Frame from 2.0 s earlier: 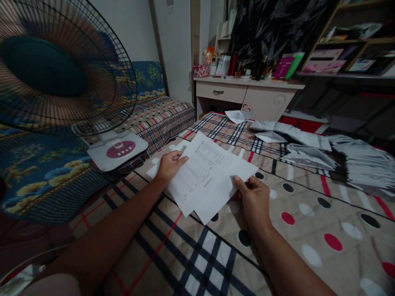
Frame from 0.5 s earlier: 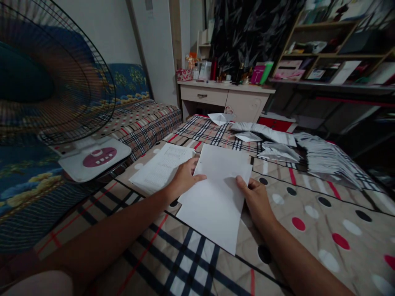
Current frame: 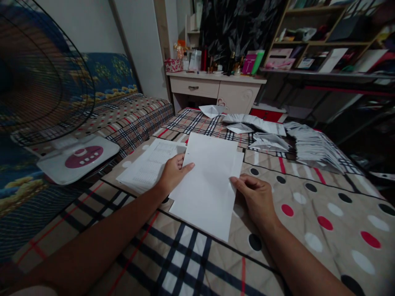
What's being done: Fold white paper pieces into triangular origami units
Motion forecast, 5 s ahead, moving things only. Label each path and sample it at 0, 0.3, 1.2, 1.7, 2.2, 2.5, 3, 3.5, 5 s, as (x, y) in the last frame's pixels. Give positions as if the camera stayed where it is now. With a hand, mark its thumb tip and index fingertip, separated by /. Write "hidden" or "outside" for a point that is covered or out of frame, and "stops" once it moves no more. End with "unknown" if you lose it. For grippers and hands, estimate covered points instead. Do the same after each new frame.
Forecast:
white paper sheet: (211, 210) (229, 208) (228, 178) (218, 186) (215, 185) (209, 175) (220, 175) hidden (222, 182)
white paper sheet: (207, 181) (201, 170) (171, 160) (167, 163) stops
left hand: (197, 165)/(193, 159) (189, 158)/(186, 156) (161, 150)/(159, 140) (199, 165)/(198, 179) (203, 170)/(201, 174) (198, 167)/(198, 171) (197, 164)/(196, 169) (211, 178)/(210, 178) (209, 188)/(209, 190)
right hand: (231, 179)/(236, 187) (239, 173)/(245, 184) (251, 168)/(254, 175) (242, 169)/(244, 176) (232, 174)/(237, 166) (217, 215)/(217, 184) (254, 167)/(235, 173) unknown

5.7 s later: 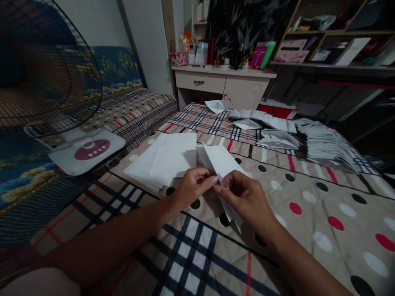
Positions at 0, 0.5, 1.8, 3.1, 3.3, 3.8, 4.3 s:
white paper sheet: (223, 164) (226, 166) hidden (229, 163) stops
small bunch of white paper sheets: (207, 160) (208, 158) (230, 181) (211, 167) stops
left hand: (219, 179)/(218, 184) (224, 185)/(221, 184) (220, 178)/(214, 184) (224, 183)/(217, 184) stops

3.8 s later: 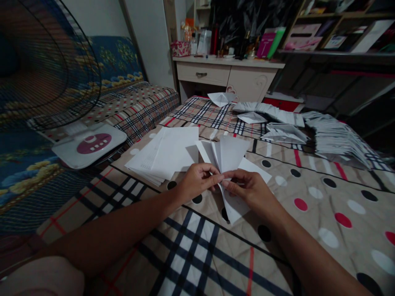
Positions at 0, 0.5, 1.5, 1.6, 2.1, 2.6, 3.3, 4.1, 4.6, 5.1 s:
white paper sheet: (233, 157) (235, 156) (231, 160) (231, 162) (229, 163) (236, 165) (253, 161) (259, 166) (236, 220) (236, 213)
small bunch of white paper sheets: (213, 160) (213, 160) (214, 166) (213, 165) (212, 164) (218, 182) (220, 172) (173, 155) (169, 153) (169, 153)
left hand: (228, 179)/(220, 179) (228, 179)/(220, 179) (221, 174)/(217, 182) (222, 173)/(218, 181) (221, 173)/(217, 182) (220, 172)/(216, 181) (214, 174)/(208, 181) (161, 139)/(158, 134) (201, 176)/(210, 182) (207, 175)/(206, 172)
right hand: (220, 181)/(218, 179) (225, 181)/(220, 183) (223, 188)/(228, 191) (220, 201)/(229, 195) (227, 207)/(232, 203) (232, 199)/(237, 204) (255, 168)/(255, 176) (279, 165)/(262, 161) (251, 188)/(246, 189) (249, 183)/(247, 186)

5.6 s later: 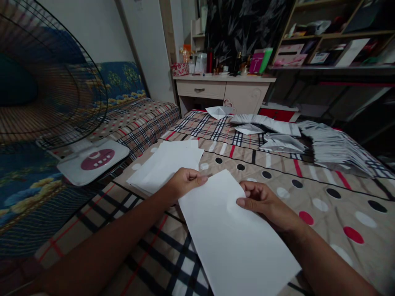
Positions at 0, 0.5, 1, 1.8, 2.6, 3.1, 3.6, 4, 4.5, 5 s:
white paper sheet: (233, 234) (249, 193) (259, 204) (250, 188) (244, 184) (247, 181) (247, 183) stops
left hand: (211, 179)/(202, 188) (211, 185)/(221, 162) (239, 196)/(251, 191) (230, 188)/(224, 192) (227, 183)/(222, 183) (230, 182)/(222, 181) (227, 175)/(217, 185) (227, 173)/(225, 180) (225, 172)/(222, 172) (226, 173)/(222, 175)
right hand: (239, 202)/(241, 200) (260, 172)/(263, 171) (282, 185)/(282, 179) (269, 200)/(270, 211) (263, 185)/(271, 188) (270, 179)/(272, 183) (271, 180)/(273, 182) (275, 181)/(280, 187) (276, 180)/(284, 188) (276, 180)/(284, 188)

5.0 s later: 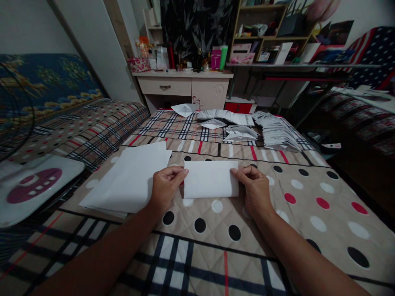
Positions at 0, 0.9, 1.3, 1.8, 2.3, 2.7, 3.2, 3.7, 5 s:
white paper sheet: (211, 179) (211, 181) (212, 182) (211, 185) (211, 186) (213, 187) (215, 187) (208, 187) (208, 188)
left hand: (190, 171)/(187, 173) (188, 170)/(184, 176) (189, 172)/(180, 169) (189, 177)/(192, 177) (198, 187)/(197, 182) (201, 203)/(196, 185) (191, 190)/(194, 183) (203, 200)/(199, 190) (210, 208)/(201, 210)
right hand: (232, 169)/(240, 174) (231, 169)/(239, 175) (230, 171)/(241, 172) (228, 177)/(232, 177) (229, 178)/(231, 178) (229, 175)/(229, 170) (170, 227)/(191, 175) (219, 196)/(221, 175) (234, 198)/(226, 178)

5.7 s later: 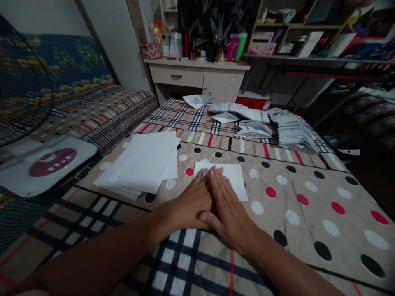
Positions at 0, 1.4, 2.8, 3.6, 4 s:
white paper sheet: (223, 179) (222, 180) (216, 173) stops
left hand: (221, 220)/(228, 181) (214, 192)/(220, 191) (208, 170)/(199, 176) (206, 169)/(202, 172) (207, 168)/(204, 169)
right hand: (200, 212)/(212, 172) (232, 186)/(222, 177) (233, 178)/(230, 174) (233, 183)/(227, 183) (233, 185)/(229, 183)

